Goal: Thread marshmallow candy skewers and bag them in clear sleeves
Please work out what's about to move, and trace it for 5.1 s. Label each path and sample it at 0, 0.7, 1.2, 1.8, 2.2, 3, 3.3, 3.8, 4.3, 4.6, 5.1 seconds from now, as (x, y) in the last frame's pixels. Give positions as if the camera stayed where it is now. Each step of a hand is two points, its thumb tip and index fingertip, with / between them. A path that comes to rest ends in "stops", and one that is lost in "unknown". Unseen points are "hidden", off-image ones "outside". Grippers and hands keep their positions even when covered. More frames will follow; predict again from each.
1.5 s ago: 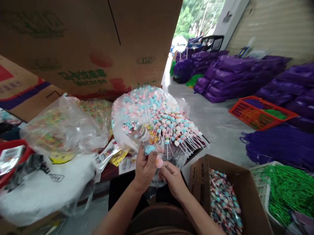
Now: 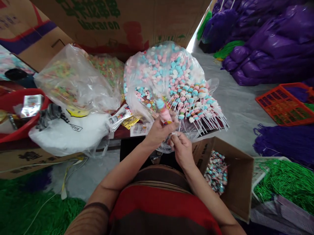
marshmallow candy skewer: (165, 114) (162, 128) (159, 124) (156, 124) (157, 124) (166, 118) (167, 118) (170, 120) stops
clear printed candy sleeve: (163, 111) (159, 119) (156, 119) (154, 119) (153, 118) (167, 113) (168, 112) (172, 114) (172, 119) stops
left hand: (178, 121)/(173, 114) (171, 117)/(167, 121) (153, 98)/(156, 102) (149, 101)/(152, 101) (151, 106)/(153, 104) (168, 128)/(171, 128) (170, 130)/(171, 130) (170, 131)/(170, 130) (168, 130)/(166, 132) (170, 128)/(169, 126) (169, 127)/(168, 123)
right hand: (173, 134)/(169, 138) (165, 137)/(162, 139) (164, 137)/(162, 140) (161, 139)/(161, 142) (164, 137)/(162, 133) (171, 129)/(167, 127) (172, 129)/(168, 128) (173, 130)/(170, 131) (175, 130)/(173, 129) (174, 128)/(171, 126) (172, 128)/(170, 130)

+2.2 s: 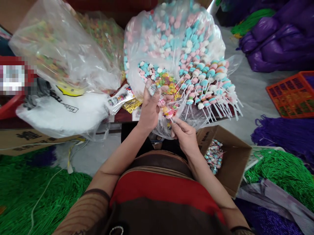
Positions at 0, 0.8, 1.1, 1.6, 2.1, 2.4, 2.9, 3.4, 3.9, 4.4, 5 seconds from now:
marshmallow candy skewer: (164, 108) (176, 101) (177, 101) (179, 103) (181, 106) (182, 106) (181, 105) (178, 107) (179, 104) (179, 106) (179, 107)
clear printed candy sleeve: (160, 101) (178, 95) (179, 94) (182, 97) (182, 103) (183, 104) (182, 103) (180, 104) (181, 103) (181, 104) (180, 105)
left hand: (160, 85)/(161, 84) (179, 112)/(180, 113) (180, 116)/(180, 115) (178, 117)/(178, 116) (176, 116)/(174, 118) (179, 114)/(178, 111) (177, 112)/(176, 107) (180, 113)/(175, 118) (174, 115)/(176, 108) (174, 113)/(175, 104) (172, 118)/(177, 107)
right hand: (171, 123)/(168, 118) (181, 115)/(176, 112) (181, 114)/(176, 113) (181, 116)/(178, 117) (184, 115)/(181, 114) (183, 113)/(179, 112) (180, 114)/(178, 116) (182, 116)/(181, 118) (177, 117)/(178, 113) (176, 120)/(174, 122) (176, 116)/(177, 115)

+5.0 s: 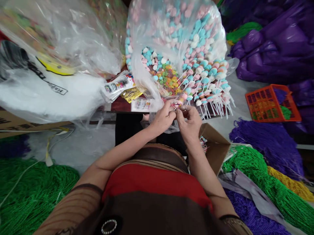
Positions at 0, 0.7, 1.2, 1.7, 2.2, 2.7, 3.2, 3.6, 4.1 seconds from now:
marshmallow candy skewer: (181, 101) (180, 99) (182, 103) (183, 101) (181, 102) (181, 102) (182, 98) (178, 91) (179, 85)
clear printed candy sleeve: (182, 99) (182, 98) (184, 101) (184, 100) (182, 100) (182, 101) (186, 93) (183, 84) (182, 77)
left hand: (172, 111)/(178, 101) (172, 112)/(176, 100) (173, 110)/(175, 96) (173, 113)/(178, 97) (172, 114)/(176, 98) (172, 114)/(176, 99) (172, 104)/(172, 103) (171, 97)/(166, 99) (175, 99)/(169, 101)
right hand: (178, 109)/(178, 109) (178, 108)/(179, 111) (186, 112)/(186, 109) (177, 110)/(180, 109) (179, 110)/(178, 111) (179, 109)/(177, 111) (179, 113)/(177, 112) (164, 112)/(162, 113) (167, 109)/(165, 113)

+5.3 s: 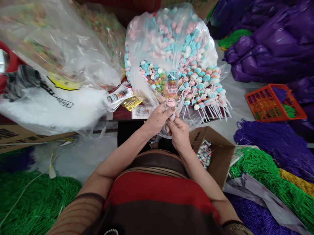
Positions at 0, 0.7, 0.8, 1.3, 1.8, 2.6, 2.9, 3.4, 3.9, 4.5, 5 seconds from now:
marshmallow candy skewer: (171, 95) (175, 109) (172, 106) (140, 95) (120, 90) (112, 85) (112, 75) (117, 74) (126, 85) (122, 85) (129, 89)
clear printed candy sleeve: (172, 88) (177, 105) (175, 103) (141, 91) (120, 87) (111, 82) (111, 71) (118, 71) (126, 82) (122, 82) (128, 86)
bundle of gold twist ties: (132, 102) (132, 102) (132, 102) (132, 102) (132, 102) (130, 101) (124, 101) (125, 103) (133, 101) (132, 101) (117, 103)
left hand: (180, 106)/(179, 105) (178, 120)/(172, 126) (173, 117)/(168, 119) (140, 102)/(141, 110) (123, 95)/(127, 100) (115, 92)/(120, 98) (113, 82)/(117, 85) (117, 82)/(121, 87) (127, 92)/(130, 99) (124, 89)/(126, 98) (131, 96)/(131, 99)
right hand: (167, 118)/(167, 129) (172, 104)/(171, 106) (168, 101)/(171, 105) (145, 95)/(142, 95) (150, 91)/(147, 89) (138, 96)/(137, 96) (135, 98)/(136, 99) (141, 100)/(137, 98) (146, 103)/(145, 105) (145, 99)/(144, 103) (142, 94)/(141, 97)

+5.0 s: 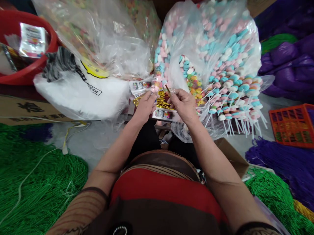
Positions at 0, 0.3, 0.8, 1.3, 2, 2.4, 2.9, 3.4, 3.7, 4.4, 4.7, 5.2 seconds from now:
marshmallow candy skewer: (156, 85) (161, 85) (170, 86) (184, 98) (180, 90) (171, 79) (178, 83) (177, 84) (177, 85) (189, 100) (183, 86) (180, 84)
clear printed candy sleeve: (157, 82) (162, 82) (172, 82) (186, 96) (182, 86) (173, 75) (180, 80) (179, 81) (179, 81) (191, 97) (184, 82) (182, 81)
single gold twist tie: (168, 90) (165, 99) (168, 99) (173, 107) (171, 97) (176, 91) (170, 96) (174, 99) (173, 100) (176, 115) (176, 102) (173, 97)
right hand: (169, 93)/(166, 96) (165, 99)/(164, 103) (169, 97)/(167, 104) (173, 106)/(167, 106) (176, 98)/(173, 101) (185, 94)/(180, 97) (178, 98)/(177, 103) (175, 99)/(174, 103) (175, 100)/(174, 104) (179, 111)/(172, 113) (177, 98)/(174, 103) (175, 97)/(173, 101)

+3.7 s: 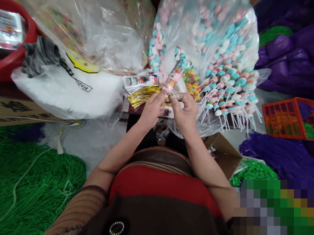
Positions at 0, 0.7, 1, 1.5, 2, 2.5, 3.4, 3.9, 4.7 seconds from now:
marshmallow candy skewer: (173, 80) (185, 95) (179, 80) (176, 79) (180, 84) (184, 92) (188, 108) hidden hidden
clear printed candy sleeve: (175, 76) (187, 93) (180, 76) (178, 75) (183, 79) (186, 90) (188, 108) hidden hidden
single gold twist tie: (168, 95) (172, 112) (171, 98) (168, 93) (174, 98) (179, 99) hidden hidden hidden
left hand: (166, 88)/(165, 99) (177, 103)/(171, 117) (177, 93)/(172, 106) (170, 91)/(167, 102) (177, 95)/(177, 80) (180, 77)/(179, 110) (184, 124)/(192, 130) (188, 134)/(191, 135) (163, 102)/(162, 105)
right hand: (170, 96)/(170, 100) (175, 107)/(168, 109) (173, 94)/(170, 99) (171, 93)/(169, 97) (172, 99)/(172, 103) (189, 94)/(185, 103) (198, 108)/(188, 112) unknown

